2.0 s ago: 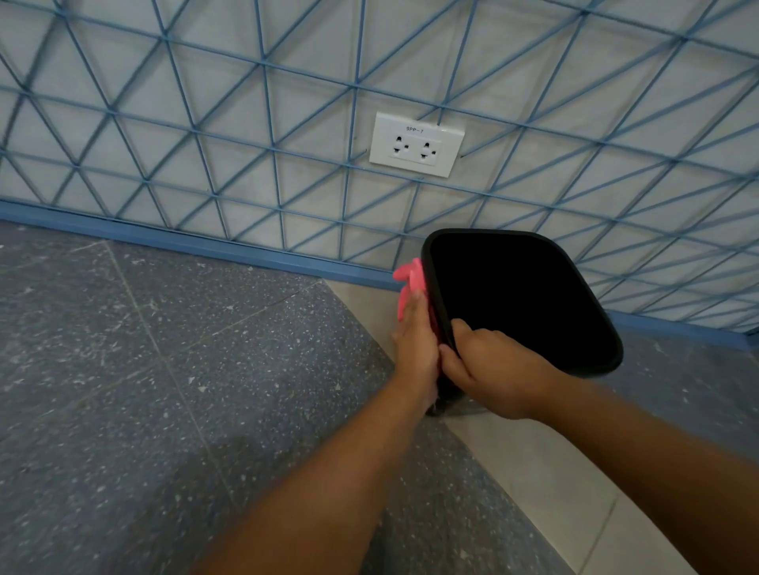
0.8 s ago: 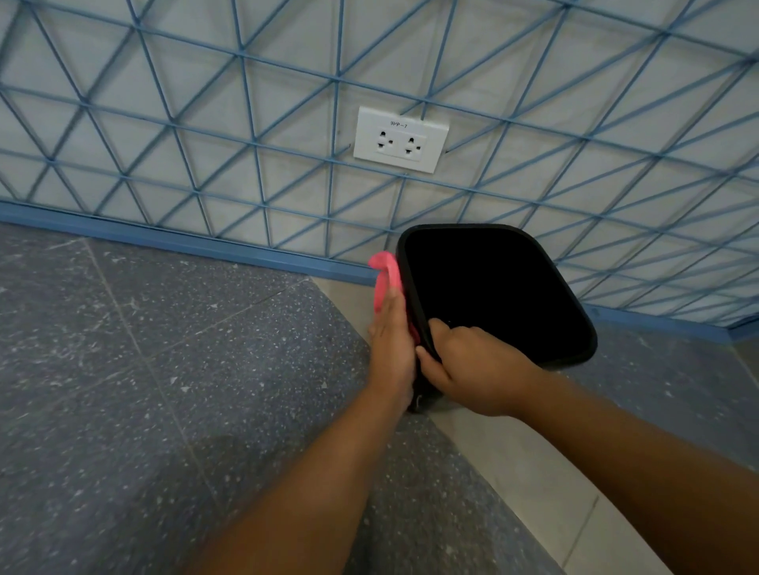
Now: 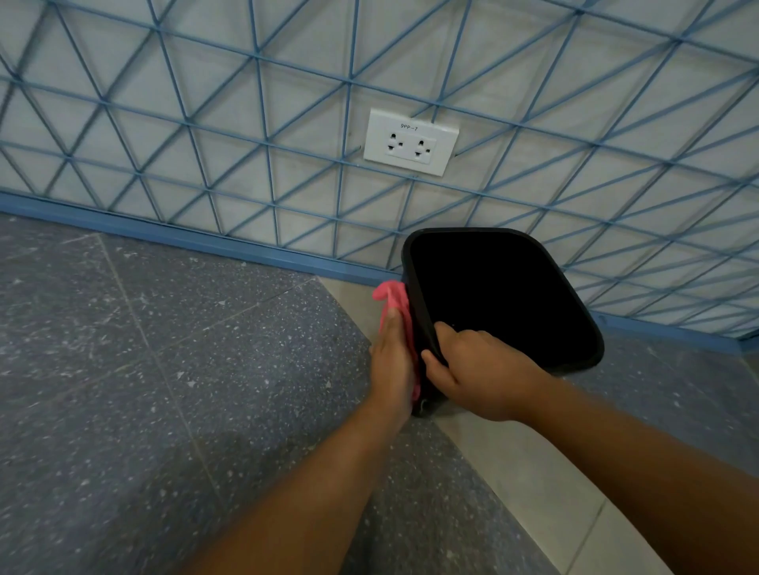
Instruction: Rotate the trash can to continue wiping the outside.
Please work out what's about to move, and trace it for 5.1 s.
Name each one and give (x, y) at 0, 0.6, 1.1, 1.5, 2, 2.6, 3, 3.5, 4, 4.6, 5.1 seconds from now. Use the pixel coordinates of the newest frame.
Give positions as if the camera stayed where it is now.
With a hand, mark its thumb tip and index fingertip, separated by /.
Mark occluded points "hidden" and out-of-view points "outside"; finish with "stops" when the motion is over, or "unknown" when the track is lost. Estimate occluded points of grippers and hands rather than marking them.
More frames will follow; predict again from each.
pink cloth: (397, 308) (394, 291) (391, 279) (390, 265) (391, 282) (390, 285) (390, 276) (387, 273) (389, 281) (387, 273) (386, 287)
left hand: (396, 306)/(413, 302) (392, 293)/(404, 283) (393, 265)/(413, 274) (396, 260)/(411, 268) (390, 282)/(405, 278) (386, 283)/(405, 278) (397, 278)/(412, 276) (396, 269)/(406, 267) (392, 278)/(407, 274) (393, 281)/(403, 268) (386, 284)/(408, 285)

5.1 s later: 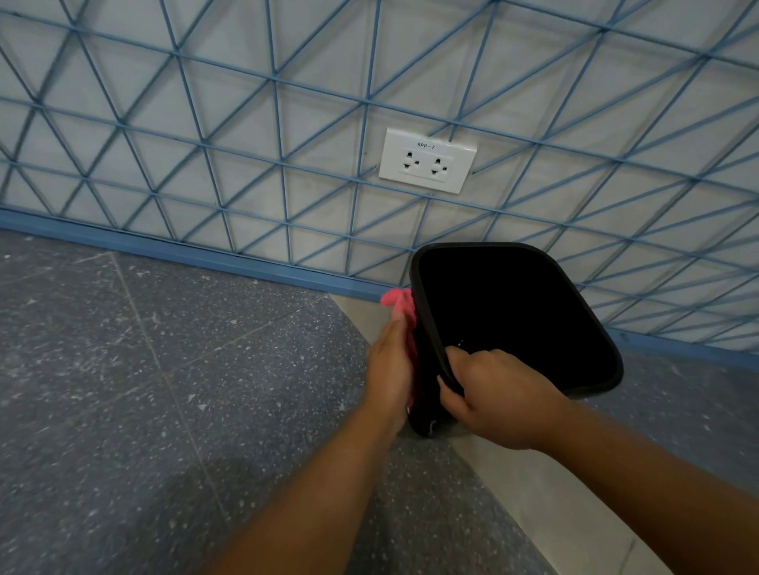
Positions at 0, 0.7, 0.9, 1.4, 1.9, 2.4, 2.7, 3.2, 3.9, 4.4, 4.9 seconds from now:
black trash can: (506, 327) (506, 326) (506, 324) (505, 326) (505, 326) (501, 325) (502, 325) (504, 323) (505, 322) (505, 322) (490, 326)
pink cloth: (403, 308) (401, 297) (401, 284) (402, 309) (402, 323) (401, 294) (400, 299) (400, 303) (403, 329) (410, 341) (402, 396)
left hand: (403, 306)/(425, 306) (407, 300)/(422, 287) (409, 286)/(426, 280) (405, 305)/(420, 296) (402, 317)/(421, 307) (405, 290)/(420, 282) (403, 301)/(416, 290) (408, 309)/(417, 298) (408, 347)/(421, 330) (419, 360)/(427, 348) (407, 393)/(403, 370)

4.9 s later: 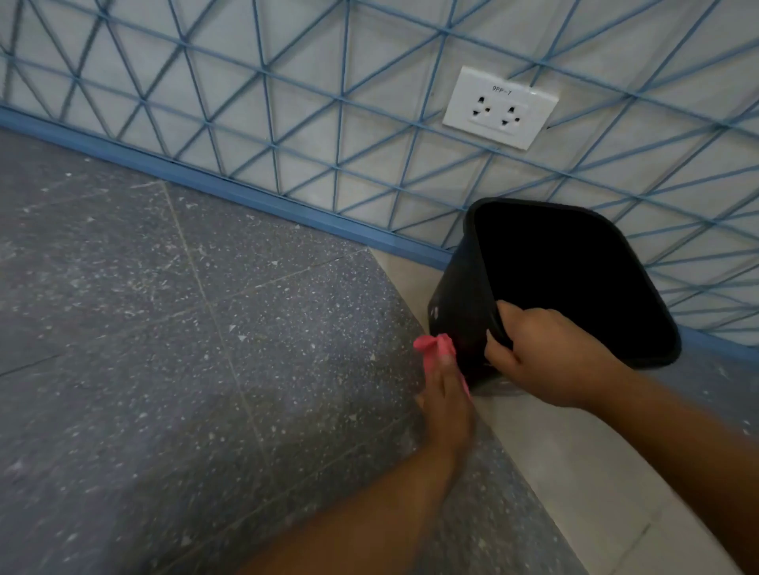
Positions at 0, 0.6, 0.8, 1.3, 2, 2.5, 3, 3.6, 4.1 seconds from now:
pink cloth: (436, 354) (435, 349) (437, 348) (438, 338) (444, 349) (443, 340) (435, 349) (439, 348) (444, 330)
left hand: (443, 351)/(439, 330) (441, 332)/(446, 319) (446, 344)/(447, 327) (457, 329)/(457, 314) (457, 347)/(448, 319) (462, 334)/(456, 310) (446, 334)/(446, 318) (450, 342)/(451, 325) (458, 335)/(463, 315)

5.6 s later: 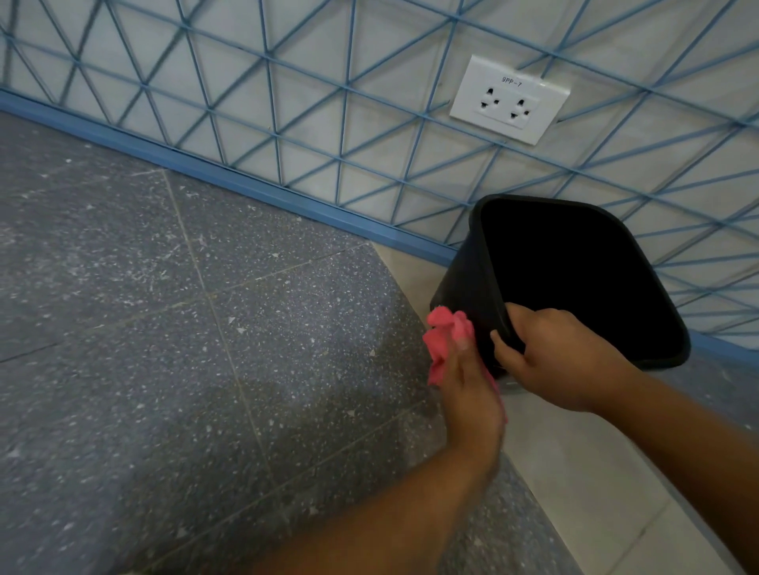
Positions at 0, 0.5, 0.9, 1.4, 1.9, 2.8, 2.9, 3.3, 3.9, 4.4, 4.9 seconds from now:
black trash can: (555, 287) (561, 286) (561, 289) (564, 286) (565, 283) (573, 285) stops
pink cloth: (448, 340) (464, 324) (441, 365) (440, 273) (437, 273) (436, 288) (445, 270) (447, 261) (445, 274) (441, 281) (446, 263)
left hand: (462, 329)/(466, 315) (478, 333)/(482, 304) (444, 355)/(449, 348) (457, 265)/(471, 262) (455, 263)/(472, 264) (451, 271)/(476, 278) (461, 253)/(485, 268) (458, 265)/(470, 263) (460, 265)/(467, 255) (458, 259)/(478, 272) (464, 257)/(478, 272)
right hand: (486, 336)/(506, 342) (488, 334)/(510, 344) (490, 333)/(518, 349) (492, 335)/(512, 347) (491, 334)/(511, 342) (488, 333)/(511, 347) (484, 335)/(512, 345) (487, 332)/(511, 345) (488, 332)/(509, 348) (490, 333)/(524, 350) (489, 336)/(510, 348)

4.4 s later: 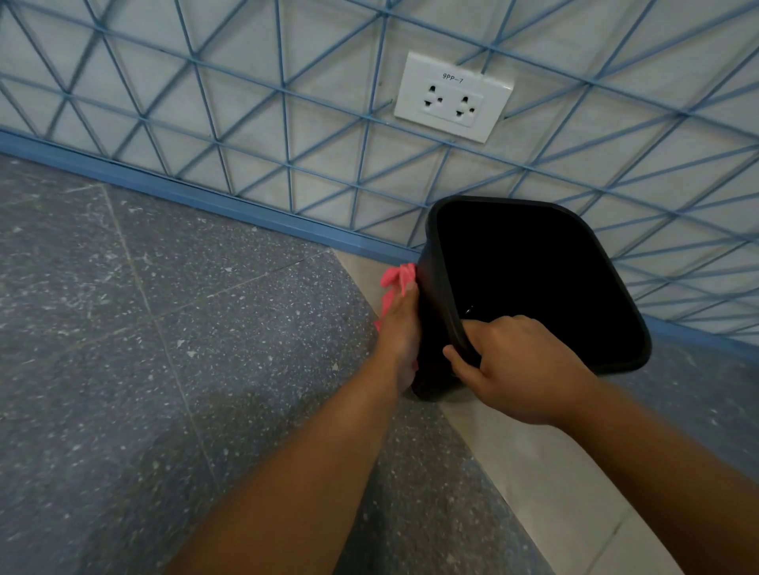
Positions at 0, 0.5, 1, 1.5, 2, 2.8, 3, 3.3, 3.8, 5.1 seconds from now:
pink cloth: (397, 289) (402, 270) (404, 263) (405, 255) (402, 270) (403, 259) (401, 304) (398, 283) (401, 249) (401, 226)
left hand: (413, 266)/(435, 278) (418, 263)/(437, 277) (419, 260)/(436, 271) (417, 256)/(434, 253) (407, 258)/(440, 274) (407, 243)/(425, 260) (411, 253)/(433, 278) (409, 253)/(436, 282) (416, 251)/(422, 248) (417, 224)/(432, 231)
right hand: (442, 346)/(476, 363) (441, 348)/(465, 360) (443, 346)/(467, 360) (443, 345)/(470, 360) (439, 347)/(464, 359) (431, 342)/(458, 353) stops

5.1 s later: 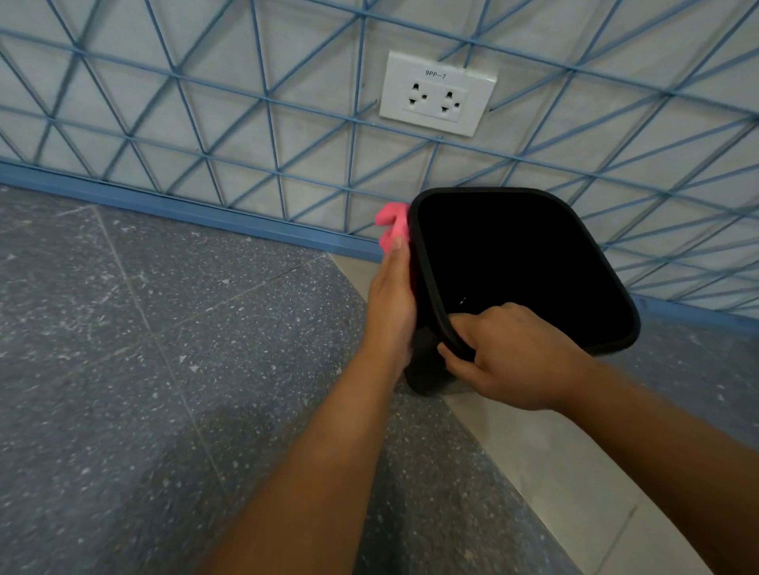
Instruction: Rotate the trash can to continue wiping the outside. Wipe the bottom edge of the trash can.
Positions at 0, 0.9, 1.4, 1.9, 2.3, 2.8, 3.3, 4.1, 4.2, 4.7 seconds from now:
black trash can: (511, 281) (510, 280) (511, 290) (522, 302) (525, 315) (518, 303) (511, 290) (504, 294) stops
pink cloth: (394, 226) (390, 313) (356, 301) (382, 306) (377, 309) (353, 305) (399, 250) (387, 277) (388, 255) (386, 257)
left hand: (410, 223)/(425, 228) (398, 287)/(410, 293) (354, 272)/(365, 283) (386, 263)/(396, 292) (374, 267)/(386, 282) (337, 269)/(368, 285) (396, 223)/(429, 243) (390, 254)/(411, 255) (395, 248)/(414, 249) (391, 251)/(413, 257)
right hand: (434, 345)/(459, 354) (434, 344)/(460, 353) (419, 330)/(452, 336) (543, 362)/(543, 354) (480, 352)/(504, 358) (426, 294)/(458, 328) (430, 336)/(450, 341) (440, 354)/(462, 366) stops

